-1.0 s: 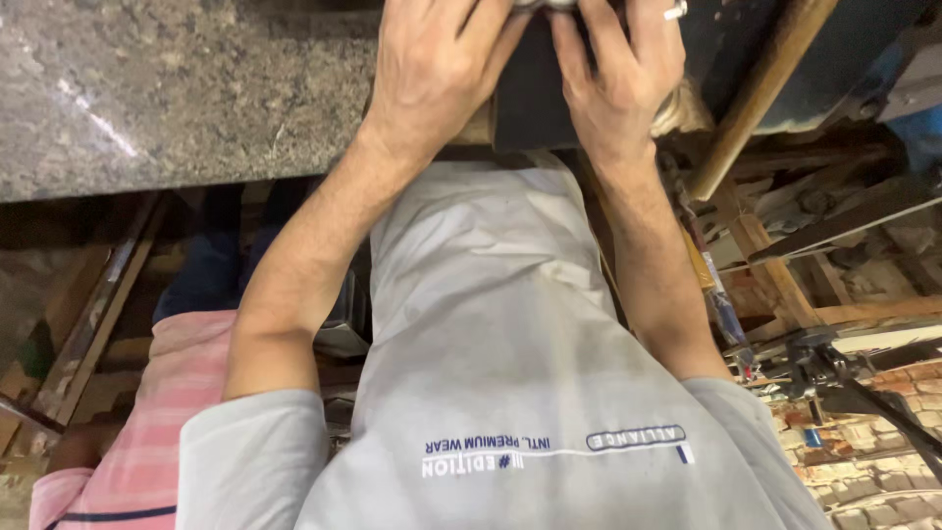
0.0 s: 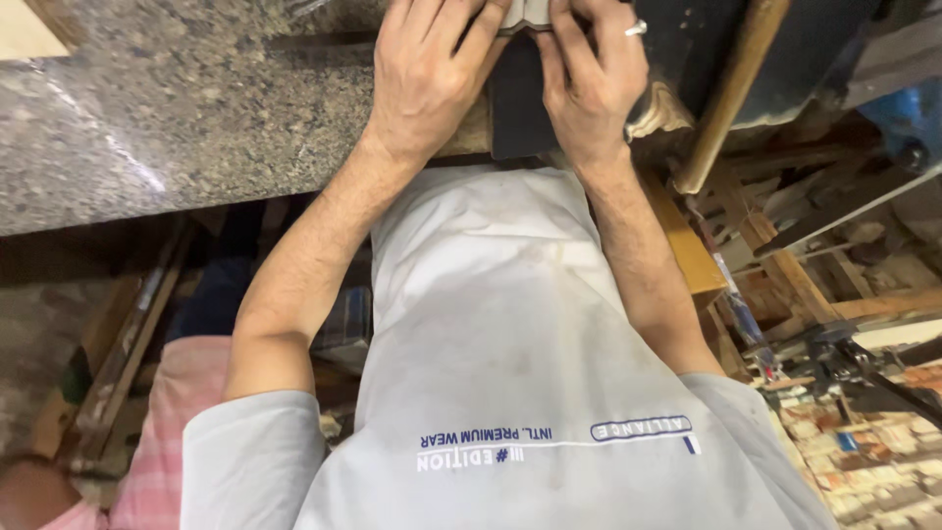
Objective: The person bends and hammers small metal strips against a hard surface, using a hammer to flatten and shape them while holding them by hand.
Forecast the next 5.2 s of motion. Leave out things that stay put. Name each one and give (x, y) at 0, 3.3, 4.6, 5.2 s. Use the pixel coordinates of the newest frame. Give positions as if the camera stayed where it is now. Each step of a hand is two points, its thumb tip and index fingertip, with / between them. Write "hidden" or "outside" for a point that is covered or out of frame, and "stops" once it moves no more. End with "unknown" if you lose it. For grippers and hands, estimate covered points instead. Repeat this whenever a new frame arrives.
wooden-handled hammer: (748, 59) (827, 118) (730, 27) (730, 27)
long flat metal strip: (442, 44) hidden (439, 23) (445, 20)
left hand: (493, 44)/outside outside (490, 16)/outside (493, 14)/outside
right hand: (540, 31)/outside (798, 130)/(887, 31) (535, 6)/outside (533, 8)/outside

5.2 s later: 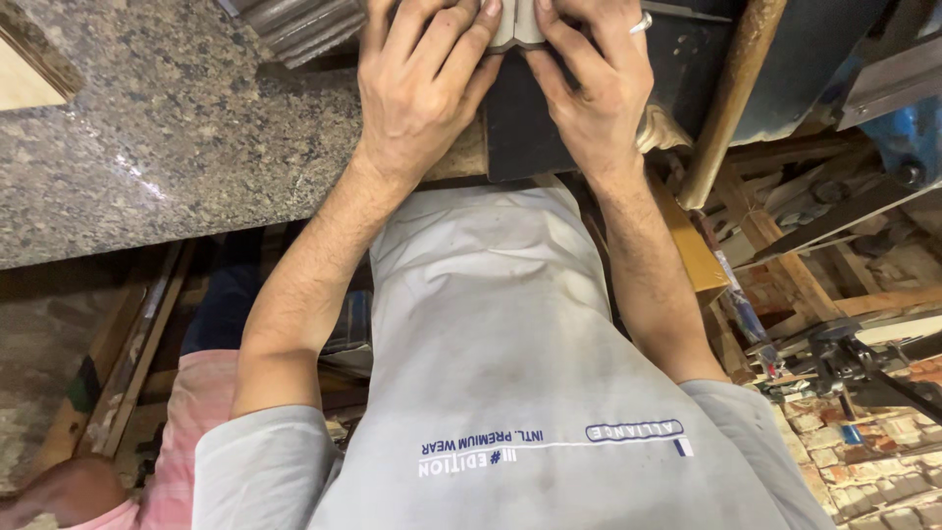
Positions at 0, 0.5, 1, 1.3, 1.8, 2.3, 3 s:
wooden-handled hammer: (742, 71) (742, 71) (748, 51) (799, 76) (591, 209) (591, 209) (596, 220)
long flat metal strip: (434, 65) (477, 122) (374, 166) (409, 133) (483, 135) (503, 134) (525, 138)
left hand: (484, 56)/(485, 10) (500, 137)/(492, 84) (347, 127)/(351, 106) (370, 92)/(382, 91) (450, 87)/(453, 98) (477, 88)/(474, 110) (505, 79)/(488, 106)
right hand: (527, 48)/(541, 11) (530, 105)/(522, 98) (694, 103)/(791, 62) (728, 163)/(793, 136) (567, 271)/(618, 254) (569, 268)/(610, 258) (582, 275)/(621, 278)

